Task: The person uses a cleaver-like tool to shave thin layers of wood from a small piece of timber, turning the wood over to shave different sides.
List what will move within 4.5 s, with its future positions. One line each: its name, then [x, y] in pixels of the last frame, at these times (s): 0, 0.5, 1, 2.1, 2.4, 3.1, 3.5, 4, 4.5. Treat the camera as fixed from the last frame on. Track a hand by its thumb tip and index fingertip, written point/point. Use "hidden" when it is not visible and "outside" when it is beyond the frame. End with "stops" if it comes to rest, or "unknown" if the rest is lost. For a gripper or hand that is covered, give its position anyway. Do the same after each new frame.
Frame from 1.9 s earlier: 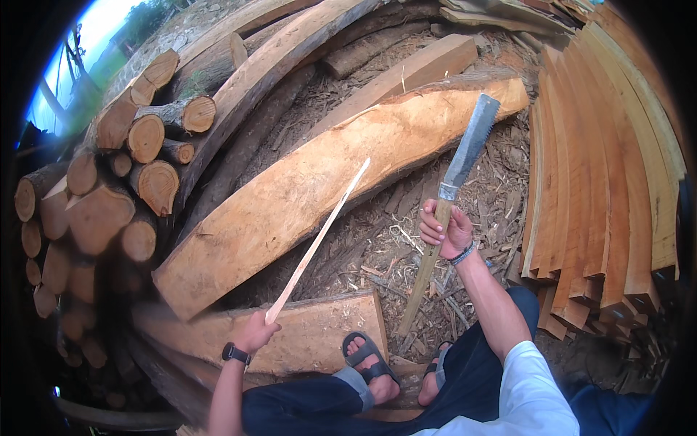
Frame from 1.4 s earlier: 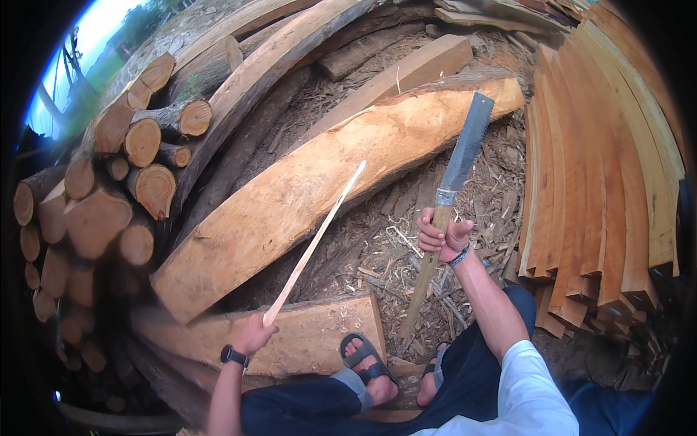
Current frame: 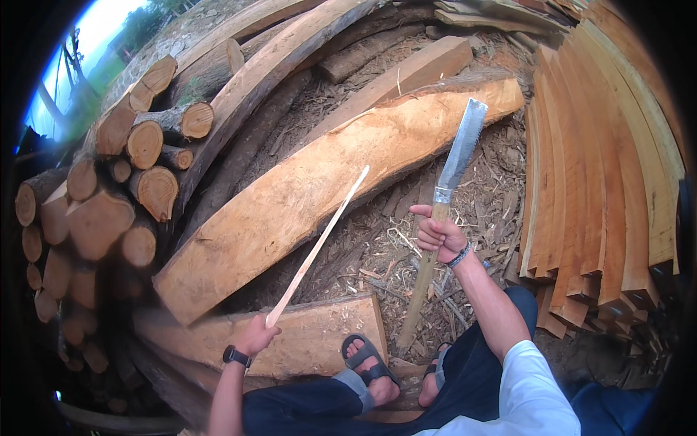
thin tapered wooden stick: [306, 264] [306, 265] [307, 263] [307, 263] [308, 263] [307, 264] [308, 264] [304, 258] [305, 280]
long-handled serrated blade: [442, 199] [444, 196] [443, 196] [442, 195] [440, 195] [439, 194] [423, 203] [386, 234] [383, 237]
left hand: [278, 330]/[271, 332] [279, 330]/[272, 332] [280, 331]/[274, 331] [280, 331]/[274, 330] [280, 331]/[275, 330] [280, 331]/[274, 329] [281, 328]/[273, 331] [282, 320]/[272, 317] [287, 321]/[268, 320]
right hand: [433, 221]/[408, 208] [428, 214]/[422, 211] [423, 215]/[413, 203] [424, 211]/[416, 209] [420, 212]/[413, 211] [418, 218]/[411, 210] [420, 205]/[406, 220] [380, 245]/[398, 242] [384, 242]/[401, 240]

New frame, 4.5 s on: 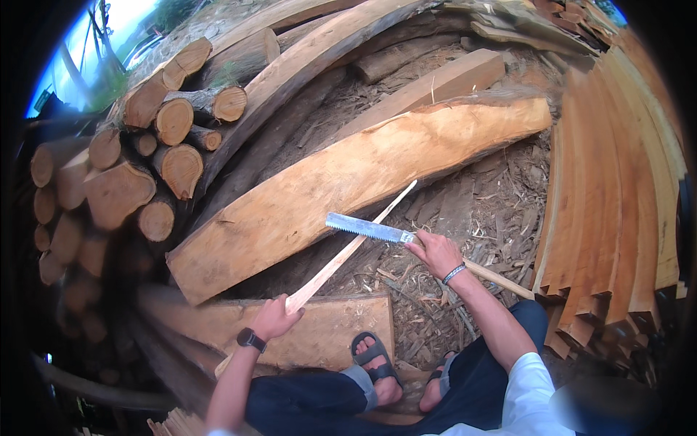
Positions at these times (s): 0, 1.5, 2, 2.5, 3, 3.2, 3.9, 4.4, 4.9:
thin tapered wooden stick: [327, 271] [384, 293] [376, 313] [373, 318] stops
long-handled serrated blade: [409, 238] [430, 257] [437, 265] [442, 281] [434, 291] [430, 296] [430, 290] stops
left hand: [304, 310]/[284, 307] [374, 320]/[358, 324] [365, 340]/[352, 347] [358, 342]/[340, 348] [352, 345]/[333, 353] [352, 345]/[333, 351] stops
right hand: [410, 242]/[426, 242] [431, 256]/[448, 253] [429, 273]/[445, 275] [437, 287]/[451, 295] [431, 292]/[445, 301] [431, 290]/[445, 299] [429, 287]/[443, 298] [429, 291]/[443, 301] [424, 293]/[439, 303]

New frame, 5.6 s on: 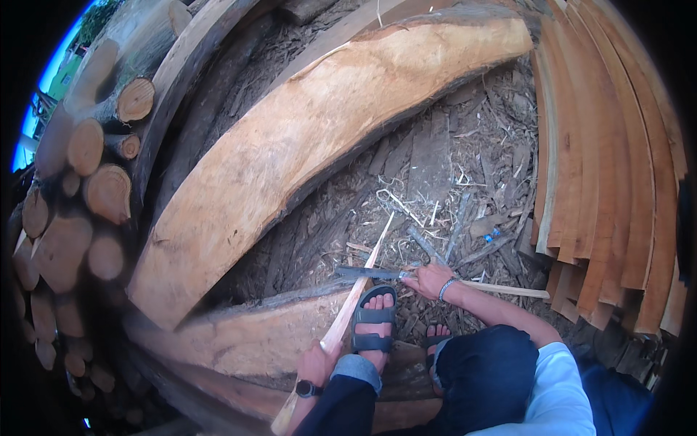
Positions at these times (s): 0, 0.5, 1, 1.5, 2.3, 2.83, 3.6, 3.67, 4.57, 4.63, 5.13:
long-handled serrated blade: [406, 276] [411, 269] [417, 260] [422, 248] [418, 254] [412, 260] [415, 256] [414, 259] [403, 280] [407, 268] [405, 273]
left hand: [340, 346]/[318, 349] [339, 345]/[318, 348] [339, 344]/[318, 347] [338, 345]/[316, 347] [337, 347]/[317, 349] [341, 341]/[320, 343] [348, 331]/[324, 331] [348, 330]/[324, 330] [344, 328]/[324, 331] stops
right hand: [406, 274]/[425, 279] [410, 266]/[429, 270] [416, 257]/[434, 264] [414, 253]/[433, 261] [410, 262]/[428, 268] [407, 268]/[425, 274] [404, 271]/[424, 275] [409, 262]/[427, 270] [402, 275]/[422, 278] [405, 268]/[423, 274] [405, 268]/[424, 274]

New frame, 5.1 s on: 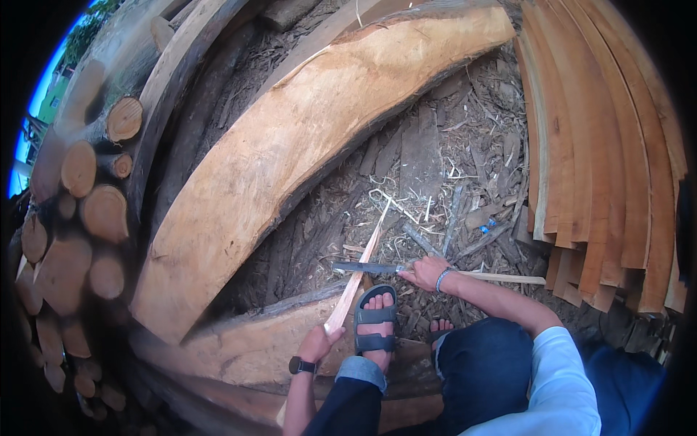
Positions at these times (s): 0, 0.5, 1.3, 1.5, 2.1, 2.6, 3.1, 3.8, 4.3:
long-handled serrated blade: [404, 269] [401, 275] [412, 249] [412, 248] [420, 234] [413, 241] [415, 244] [416, 241] [402, 271]
right hand: [404, 264]/[424, 269] [400, 272]/[419, 272] [405, 259]/[424, 264] [405, 258]/[423, 263] [414, 235]/[431, 246] [410, 242]/[429, 249] [414, 239]/[432, 246] [409, 249]/[427, 258] [399, 277]/[418, 278]

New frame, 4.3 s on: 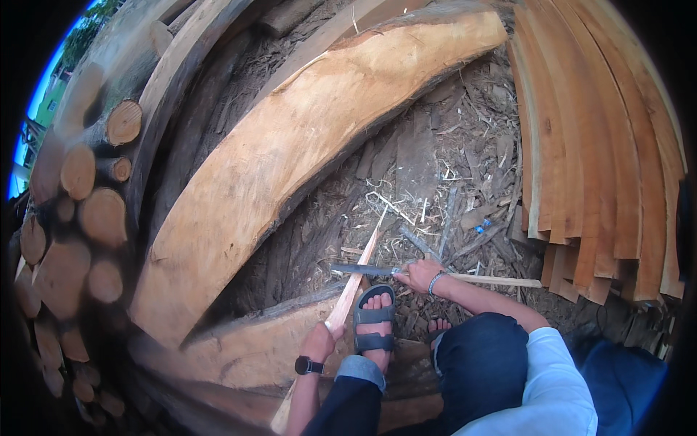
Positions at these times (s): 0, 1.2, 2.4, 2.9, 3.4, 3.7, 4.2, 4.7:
long-handled serrated blade: [399, 272] [403, 262] [387, 284] [391, 265] [398, 256] [400, 256] [392, 272] [400, 264]
left hand: [345, 327]/[324, 335] [345, 323]/[340, 336] stops
right hand: [396, 278]/[414, 278] [398, 267]/[417, 270] [386, 283]/[404, 279] [386, 268]/[406, 270] [395, 261]/[412, 262] [398, 259]/[416, 264] [392, 276]/[412, 276] [397, 270]/[414, 272]

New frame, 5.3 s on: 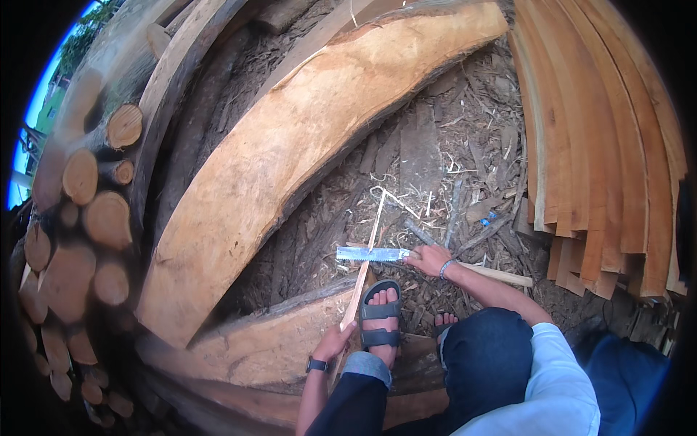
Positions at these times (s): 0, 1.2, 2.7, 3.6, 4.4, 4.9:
long-handled serrated blade: [406, 255] [405, 261] [382, 235] [358, 242] [438, 145] [381, 232]
left hand: [354, 323]/[349, 340] [352, 321]/[351, 340] [345, 320]/[352, 341] [347, 320]/[351, 340] [339, 331]/[346, 347] [351, 329]/[352, 350]
right hand: [405, 259]/[419, 258] [409, 259]/[424, 258] [385, 248]/[391, 241] [371, 247]/[372, 239] [422, 149]/[425, 153] [379, 242]/[384, 235]

